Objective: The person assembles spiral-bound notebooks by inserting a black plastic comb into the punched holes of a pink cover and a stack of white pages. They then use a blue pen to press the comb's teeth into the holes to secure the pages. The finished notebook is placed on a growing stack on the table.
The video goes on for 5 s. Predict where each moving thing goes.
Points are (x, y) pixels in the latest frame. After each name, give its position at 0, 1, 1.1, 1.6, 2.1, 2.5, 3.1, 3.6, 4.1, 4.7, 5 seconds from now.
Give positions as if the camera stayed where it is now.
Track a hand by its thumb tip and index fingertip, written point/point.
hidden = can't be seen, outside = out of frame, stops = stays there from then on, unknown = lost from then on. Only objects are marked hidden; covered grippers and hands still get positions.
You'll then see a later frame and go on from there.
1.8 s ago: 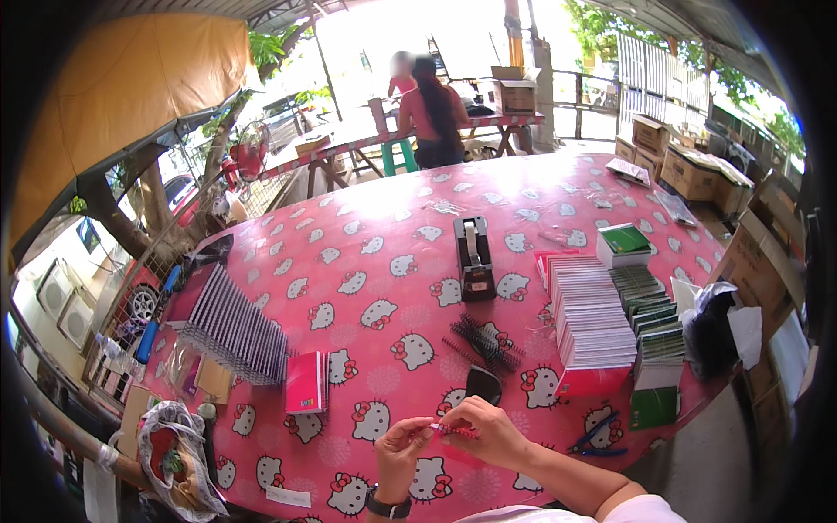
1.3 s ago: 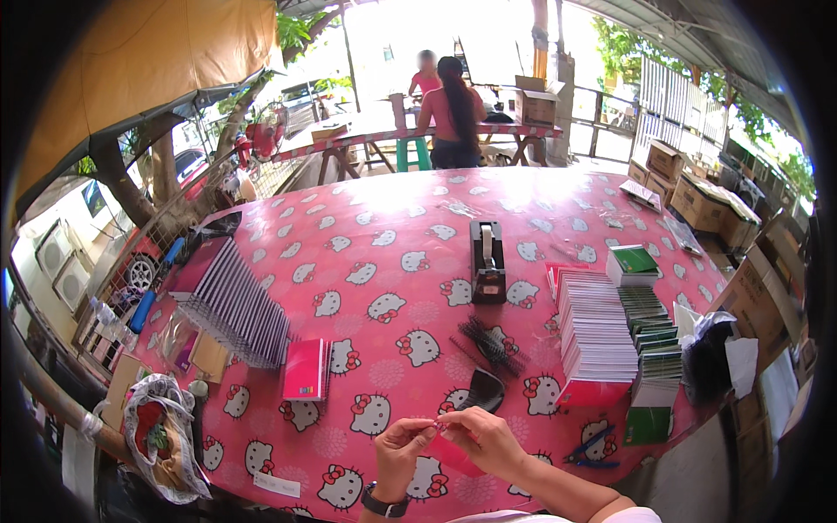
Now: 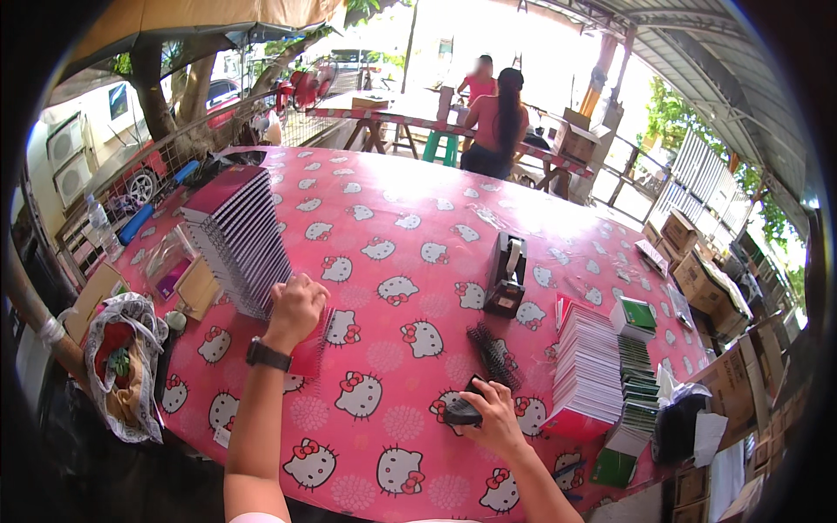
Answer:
pink punched notebook: hidden (566, 421) (570, 417) (431, 446) (426, 448) (421, 430) (413, 424) (412, 422) (404, 424) (402, 434) (406, 432)
black ribbed rubber pad: (464, 409) (436, 392) (436, 392) (436, 392) (436, 392) (436, 392) (436, 392) (436, 392) (436, 392) (436, 392) (428, 392)
black spiral binding coil: hidden hidden hidden hidden hidden (494, 351) (495, 417) (472, 422) (482, 427) (478, 447) (477, 447)
left hand: (325, 304)/(319, 294) (385, 365)/(377, 327) (417, 388)/(413, 350) (412, 446)/(413, 436) (424, 454)/(444, 435) (424, 435)/(437, 425) (427, 428)/(431, 418) (427, 429)/(434, 416) (429, 433)/(436, 422) (446, 447)/(444, 433) (452, 451)/(441, 441)
right hand: (456, 428)/(460, 394) (575, 417)/(584, 402) (578, 414)/(587, 403) (462, 456)/(466, 445) (451, 423)/(455, 412) (491, 359)/(494, 347) (486, 419)/(476, 400) (456, 420)/(456, 401) (460, 429)/(457, 417) (457, 424)/(448, 403) (436, 423)/(411, 385)

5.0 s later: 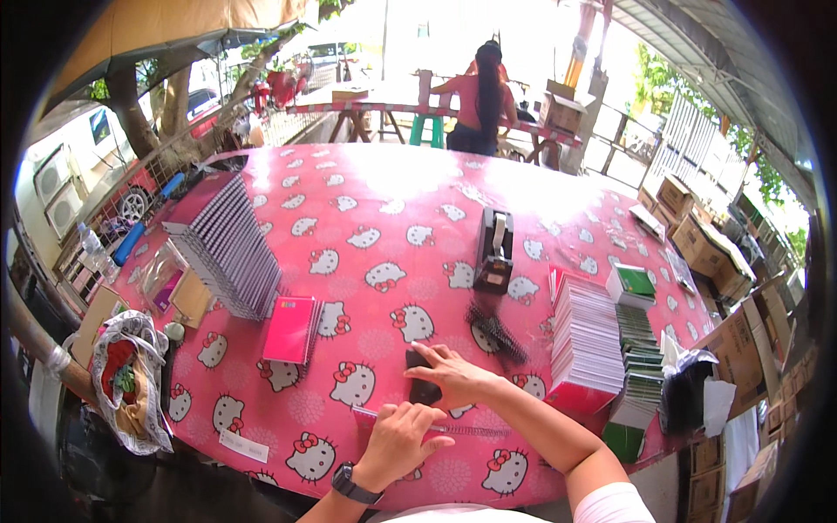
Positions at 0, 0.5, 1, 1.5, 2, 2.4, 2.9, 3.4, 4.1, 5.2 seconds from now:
pink punched notebook: (400, 420) (404, 429) (386, 421) (388, 419) (391, 415) (384, 415) (381, 416) (397, 424) (388, 424) (405, 420)
black ribbed rubber pad: (422, 377) (467, 430) (445, 424) (446, 422) (451, 400) (448, 400) (441, 452) (465, 409) (455, 422) (485, 383)
black spiral binding coil: (473, 430) (477, 448) (462, 441) (457, 438) (455, 427) (448, 429) (470, 419) (475, 439) (465, 435) (476, 429)
left hand: (449, 436)/(437, 426) (427, 439)/(418, 429) (418, 433)/(416, 419) (420, 432)/(409, 394) (416, 425)/(410, 410) (401, 421)/(408, 409) (404, 422)/(407, 410) (424, 433)/(422, 422) (414, 434)/(410, 424) (434, 427)/(430, 416)
right hand: (434, 408)/(405, 371) (485, 436)/(451, 423) (446, 430)/(430, 418) (453, 419)/(432, 410) (447, 404)/(434, 395) (430, 439)/(432, 397) (439, 475)/(425, 441) (461, 430)/(448, 398) (461, 426)/(435, 418) (475, 432)/(473, 425)

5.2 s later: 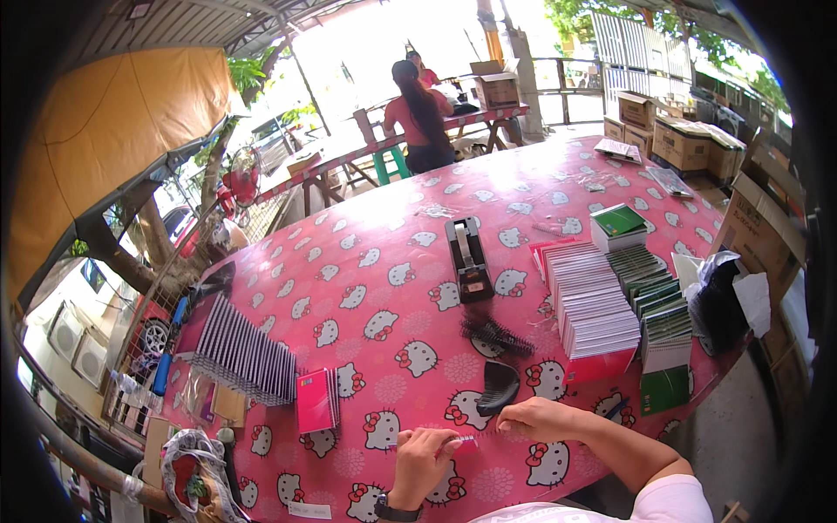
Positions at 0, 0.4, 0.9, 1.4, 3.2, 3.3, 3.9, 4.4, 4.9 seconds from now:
black ribbed rubber pad: (498, 387) (495, 388) (495, 371) (488, 375) (475, 430) (471, 434) (477, 407) (454, 436) (457, 427)
black spiral binding coil: (504, 433) (498, 445) (500, 442) (495, 443) (486, 450) (484, 451) (485, 446) (475, 451) (469, 441)
left hand: (462, 443)/(454, 436) (461, 450)/(454, 444) (463, 454)/(455, 446) (456, 456)/(443, 440) (449, 452)/(438, 443) (450, 452)/(438, 443) (451, 452)/(441, 436) (436, 454)/(428, 442) (431, 444)/(417, 431)
right hand: (503, 435)/(501, 429) (488, 432)/(475, 394) (497, 394)/(494, 376) (490, 405)/(488, 385) (472, 426)/(461, 429) (468, 430)/(461, 431) (476, 425)/(471, 400) (460, 437)/(448, 432) (462, 432)/(448, 427)

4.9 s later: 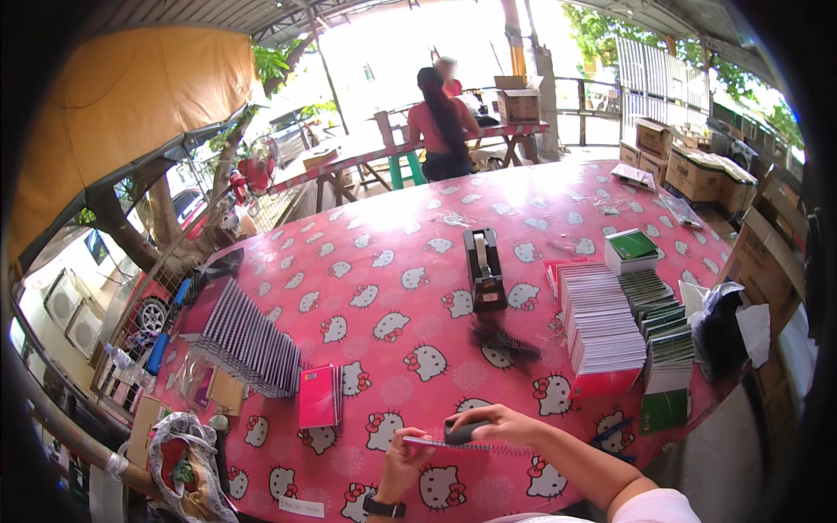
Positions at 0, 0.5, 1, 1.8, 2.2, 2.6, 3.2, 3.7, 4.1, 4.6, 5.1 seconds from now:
pink punched notebook: (445, 451) (452, 450) (451, 450) (457, 442) (456, 447) (458, 448) (455, 360) (451, 373) (452, 374) (455, 371) (457, 363)
black ribbed rubber pad: (464, 431) (464, 429) (456, 431) (474, 408) stops
black spiral binding coil: (472, 447) (474, 446) (462, 448) (466, 436) (464, 435) (465, 437) (471, 346) (464, 355) (467, 357) (459, 352) (469, 345)
left hand: (433, 447)/(420, 433) (434, 448)/(426, 436) (424, 440)/(418, 420) (435, 439)/(434, 422) (437, 437)/(434, 425) (438, 439)/(435, 427) (439, 350)/(437, 336) (443, 356)/(441, 339) (446, 356)/(442, 338) (437, 348)/(434, 333) (439, 345)/(436, 332)
right hand: (469, 437)/(453, 431) (463, 439)/(452, 430) (458, 439)/(446, 430) (448, 440)/(450, 419) (447, 440)/(449, 426) (451, 441)/(448, 426) (455, 352)/(452, 335) (458, 361)/(458, 343) (455, 358)/(452, 328) (458, 348)/(451, 329) (450, 355)/(448, 332)

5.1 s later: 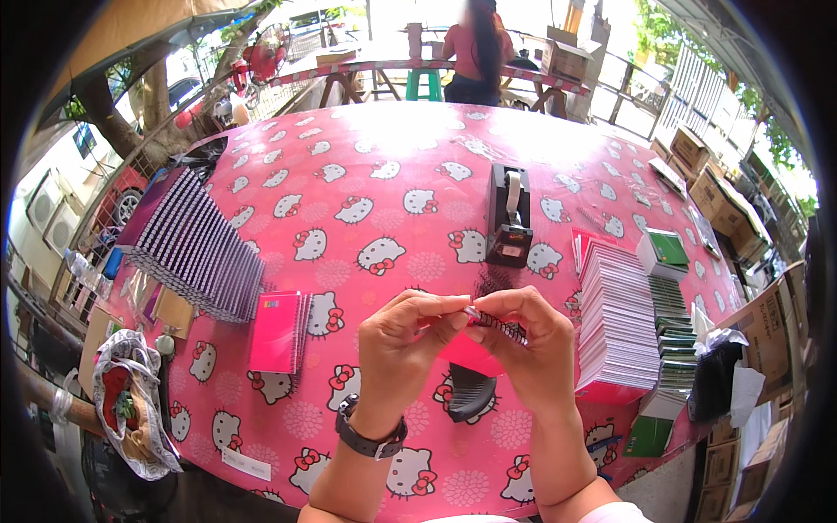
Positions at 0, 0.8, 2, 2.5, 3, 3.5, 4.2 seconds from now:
pink punched notebook: (479, 346) (478, 356) (474, 355) (470, 361) (465, 365) (289, 334) (291, 326)
black spiral binding coil: (501, 327) (495, 326) (500, 336) (494, 337) (479, 349) (263, 322) (267, 326)
left hand: (459, 316)/(461, 296) (464, 317)/(463, 298) (451, 319)/(453, 301) (454, 320)/(455, 305) (461, 307)/(458, 287) (261, 356)/(252, 349) (280, 367)/(268, 333)
right hand: (470, 331)/(475, 300) (470, 329)/(476, 297) (467, 326)/(472, 287) (458, 332)/(476, 305) (475, 317)/(476, 294) (374, 328)/(363, 298) (328, 304)/(310, 291)

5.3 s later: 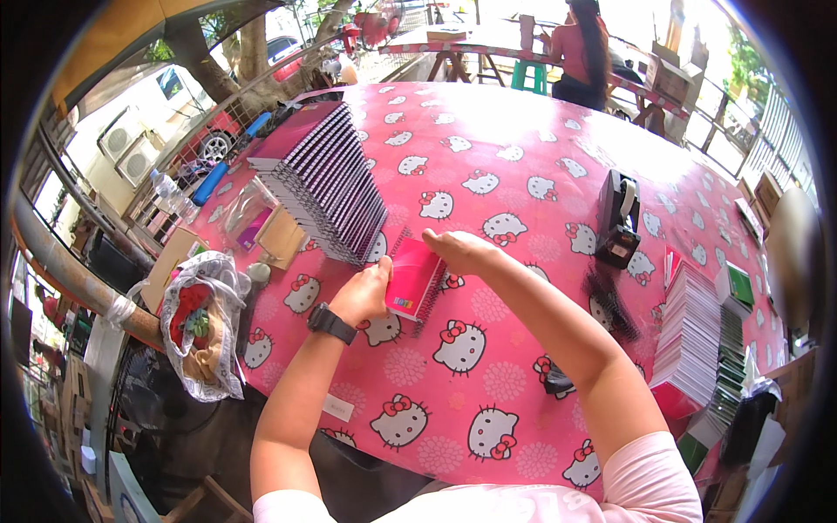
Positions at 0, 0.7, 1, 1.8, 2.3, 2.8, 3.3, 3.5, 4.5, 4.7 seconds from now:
pink punched notebook: hidden hidden (668, 394) (533, 411) (549, 411) (545, 414) (543, 407) (542, 408) (530, 420) (529, 421)
black spiral binding coil: (395, 264) (378, 262) (378, 262) hidden hidden hidden hidden hidden hidden hidden
black spiral binding coil: hidden hidden hidden hidden hidden (607, 307) (607, 418) (605, 418) (586, 439) (591, 442)
left hand: (385, 312)/(383, 276) (360, 296)/(362, 243) (464, 364)/(471, 320) (518, 413)/(516, 395) (539, 412)/(558, 406) (536, 411)/(556, 407) (541, 414)/(566, 404) (541, 414)/(564, 407) (566, 438)/(572, 424) (568, 443)/(568, 430)
right hand: (448, 262)/(436, 245) (537, 342)/(525, 299) (640, 395)/(652, 370) (568, 409)/(566, 406) (596, 322)/(604, 316) (621, 297)/(619, 294) (599, 422)/(601, 407) (593, 425)/(596, 412) (584, 438)/(585, 407) (580, 410)/(583, 370)

